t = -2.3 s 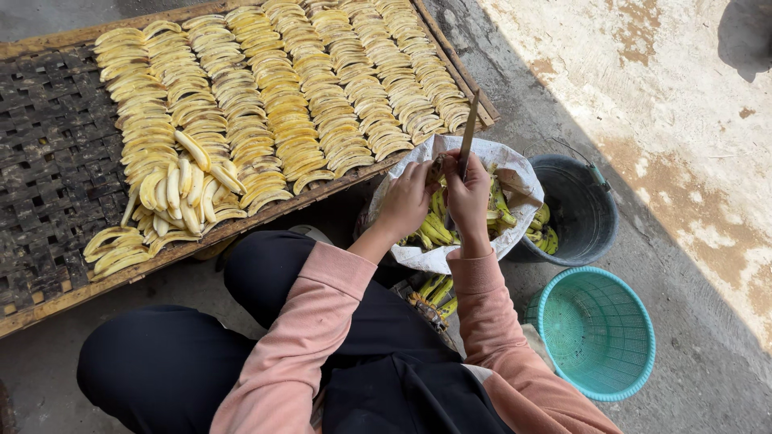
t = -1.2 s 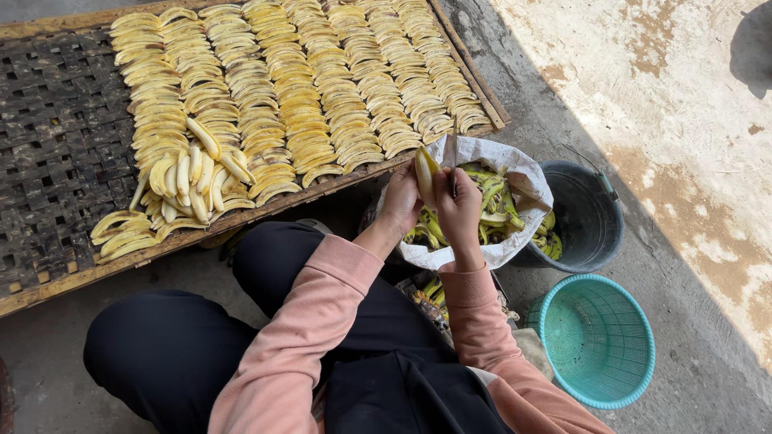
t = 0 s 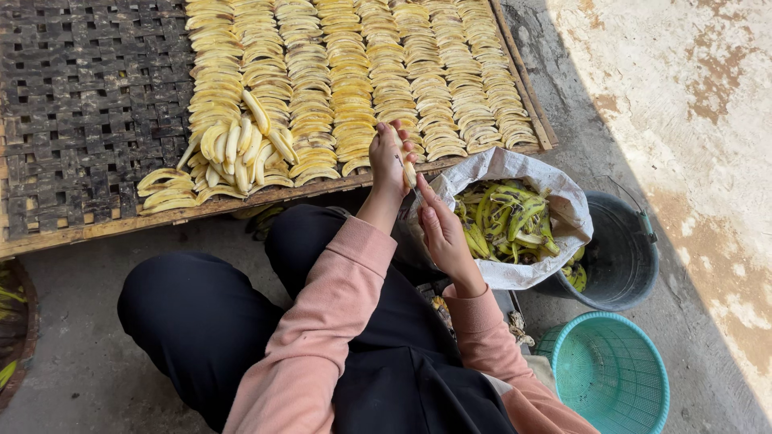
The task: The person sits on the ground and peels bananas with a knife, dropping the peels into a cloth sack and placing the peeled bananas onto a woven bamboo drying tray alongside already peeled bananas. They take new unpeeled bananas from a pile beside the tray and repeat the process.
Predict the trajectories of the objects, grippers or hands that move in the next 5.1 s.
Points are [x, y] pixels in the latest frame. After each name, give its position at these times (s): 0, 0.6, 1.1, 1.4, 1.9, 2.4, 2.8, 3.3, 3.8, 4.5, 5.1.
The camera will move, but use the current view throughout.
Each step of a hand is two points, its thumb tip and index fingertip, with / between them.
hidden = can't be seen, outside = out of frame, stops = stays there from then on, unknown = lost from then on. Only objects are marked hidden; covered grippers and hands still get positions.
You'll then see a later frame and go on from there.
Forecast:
kitchen knife: [413, 187] [411, 168] [393, 142] [400, 105] [543, 295] [457, 314] [525, 303] [514, 233] [495, 171] [524, 189] [514, 212]
banana: [404, 159] [412, 170] [397, 161] [356, 142] [272, 95] stops
banana: hidden hidden hidden hidden hidden [464, 318] [502, 303] [465, 157] [483, 168] [500, 182] [438, 138]
left hand: [379, 124]/[398, 124] [393, 131]/[410, 136] [382, 119]/[399, 124] [367, 106]/[373, 110] [357, 98]/[346, 88] [412, 117]/[408, 108] [479, 248]/[489, 222] [477, 167]/[470, 155] [474, 173]/[485, 146] [487, 178]/[507, 165] [428, 123]/[447, 127]
right hand: [424, 208]/[421, 177] [420, 185]/[417, 158] [406, 164]/[405, 137] [408, 130]/[419, 80] [512, 292]/[527, 277] [455, 329]/[459, 311] [496, 313]/[499, 292] [524, 197]/[545, 165] [494, 187]/[510, 157] [546, 186]/[512, 184] [517, 208]/[531, 199]

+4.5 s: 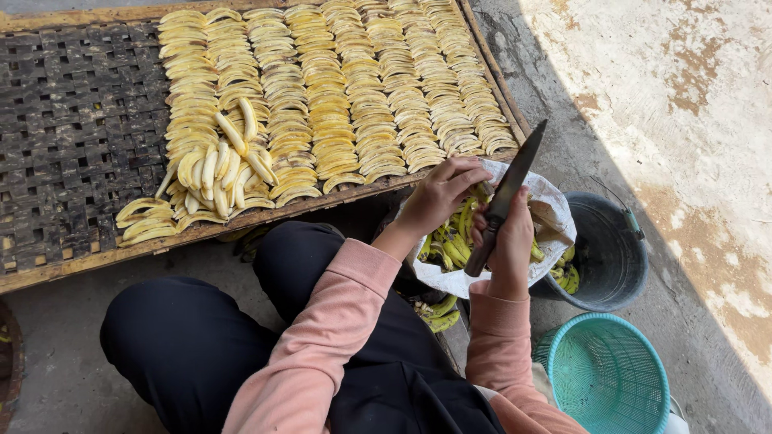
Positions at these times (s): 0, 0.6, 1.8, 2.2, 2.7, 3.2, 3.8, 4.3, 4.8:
kitchen knife: [504, 197] [499, 219] [551, 167] [508, 201] [496, 187] [511, 184] [464, 217] [411, 194] [395, 170]
banana: [480, 190] [418, 150] [450, 209] [469, 188] [465, 188] [462, 202] [422, 184] [403, 179] [397, 182]
left hand: [468, 187]/[485, 174] [407, 136]/[426, 139] [461, 192]/[475, 204] [477, 188]/[475, 179] [459, 177]/[468, 177] [458, 174]/[482, 194] [403, 140]/[421, 139] [379, 142]/[397, 141] [388, 148]/[398, 152]
right hand: [525, 192]/[492, 192] [501, 214]/[515, 204] [554, 178]/[553, 154] [493, 201]/[495, 188] [482, 190]/[477, 189] [493, 187]/[491, 191] [468, 224]/[472, 194] [418, 219]/[415, 189] [408, 198]/[403, 171]

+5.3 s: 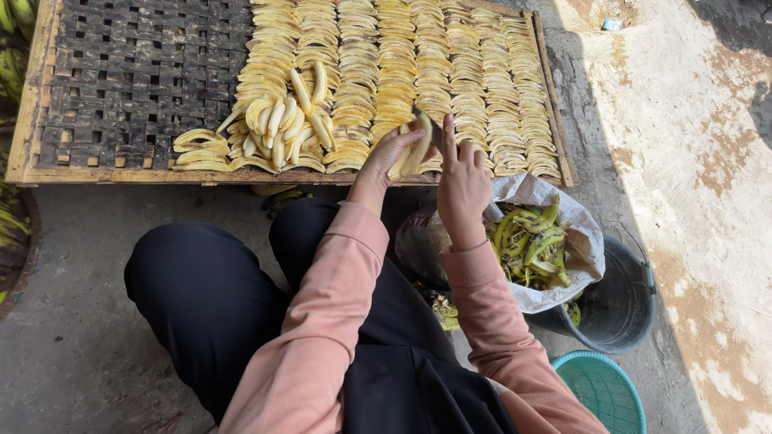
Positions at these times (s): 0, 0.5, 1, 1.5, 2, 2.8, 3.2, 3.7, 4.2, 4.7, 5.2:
kitchen knife: [437, 135] [503, 150] [447, 321] [449, 296] [562, 276] [509, 269] [533, 250] [501, 245] [488, 237] [536, 217] [516, 237]
banana: [413, 148] [320, 87] [262, 87] stops
banana: hidden hidden [438, 316] [434, 306] [504, 261] [482, 227] [491, 219] [489, 215] [483, 215] [489, 222] [478, 174]
banana: hidden hidden [456, 305] [446, 305] [521, 258] [503, 227] [575, 251] [547, 238] stops
left hand: [422, 125]/[428, 118] [295, 73]/[312, 58] unknown
right hand: [449, 165]/[454, 117] [494, 184]/[533, 146] [436, 336]/[450, 313] [433, 319]/[443, 294] [543, 258]/[542, 260] [496, 249]/[507, 237] [524, 250]/[561, 242] [487, 252]/[535, 220] [481, 247]/[511, 222] [537, 219]/[530, 216] [528, 227]/[523, 225]

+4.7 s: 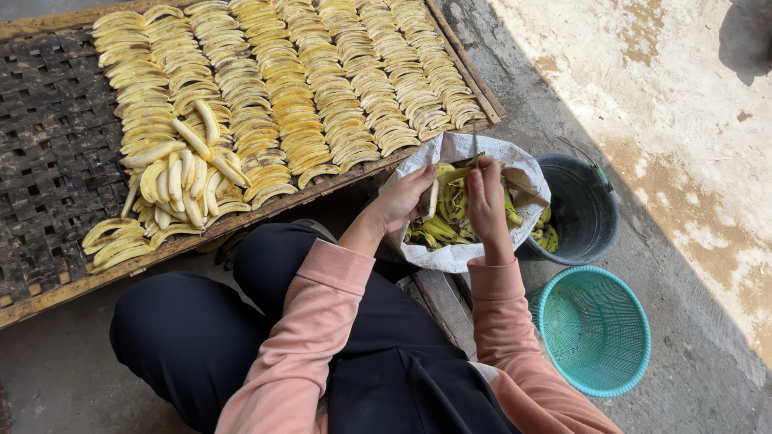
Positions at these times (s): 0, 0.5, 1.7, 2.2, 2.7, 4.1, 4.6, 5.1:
kitchen knife: [474, 169] [467, 193] [479, 189] [469, 157] [464, 189] hidden [391, 202] [384, 185]
banana: [434, 190] [404, 151] [404, 159] [432, 170] [401, 154] [386, 167] [379, 169] [383, 179]
left hand: [427, 168]/[445, 173] [389, 146]/[406, 135] [412, 151]/[393, 132] [436, 164]/[438, 152] [395, 141]/[391, 134] [361, 132]/[376, 135] [351, 132]/[364, 131] [361, 137]/[374, 142]
right hand: [475, 171]/[469, 170] [472, 179]/[469, 179] [453, 191]/[469, 165] [452, 155]/[447, 159] [448, 187]/[461, 166] [417, 216]/[418, 180] [400, 221]/[397, 185] [397, 204]/[391, 174]

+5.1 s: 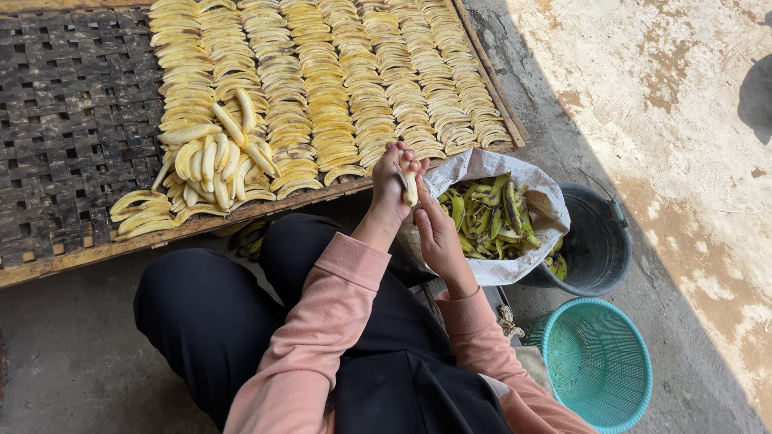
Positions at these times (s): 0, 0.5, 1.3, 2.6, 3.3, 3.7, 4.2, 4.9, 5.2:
kitchen knife: [408, 190] [403, 159] hidden [465, 209] [497, 205] [498, 181] [535, 213] [512, 184] [501, 184]
banana: [410, 184] [405, 182] [222, 131] stops
banana: [511, 206] [511, 206] [511, 206] [453, 193] [445, 181] [460, 178] [413, 159] [464, 182] [462, 184]
left hand: [389, 142]/[401, 149] [396, 147]/[408, 147] [265, 119]/[260, 129] [457, 179]/[463, 187] [446, 173]/[454, 169] [465, 184]/[462, 172] [396, 142]/[407, 141] [462, 178]/[455, 152] [460, 177]/[460, 156]
right hand: [418, 211]/[417, 181] [412, 191]/[410, 162] [510, 215]/[533, 207] [463, 221]/[476, 194] [493, 196]/[501, 184] [476, 178]/[473, 176] [508, 204]/[509, 201] [479, 186]/[483, 177] [482, 187]/[487, 184]

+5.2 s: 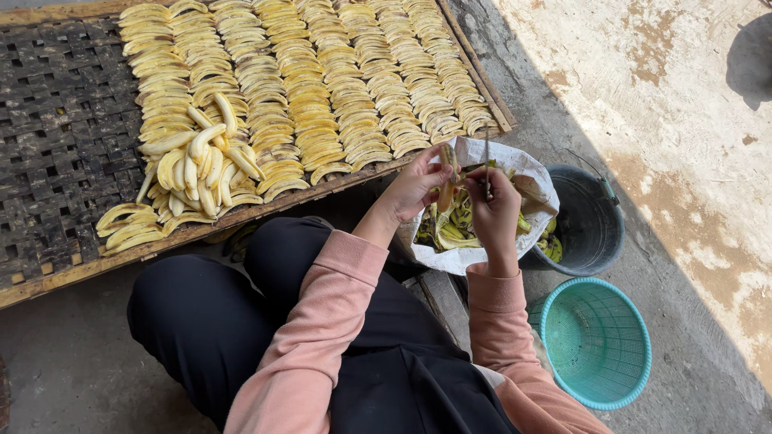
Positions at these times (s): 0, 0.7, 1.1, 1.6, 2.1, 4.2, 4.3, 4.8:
kitchen knife: [487, 171] [427, 210] [404, 202] [398, 184] [405, 153] [553, 227] [554, 225] [554, 239]
banana: [448, 175] [406, 156] [398, 167] [400, 166] [414, 171] hidden hidden hidden
left hand: [448, 167]/[446, 146] [392, 133]/[398, 125] [374, 131]/[387, 127] [378, 137]/[391, 139] [404, 144]/[410, 144] [187, 147]/[163, 135] [192, 150]/[169, 137] [211, 125]/[194, 111]
right hand: [469, 176]/[474, 172] [436, 207]/[430, 178] [412, 212]/[408, 180] [409, 202]/[405, 174] [415, 181]/[413, 156] [540, 228]/[540, 235] [538, 227]/[538, 234] [534, 224]/[533, 228]

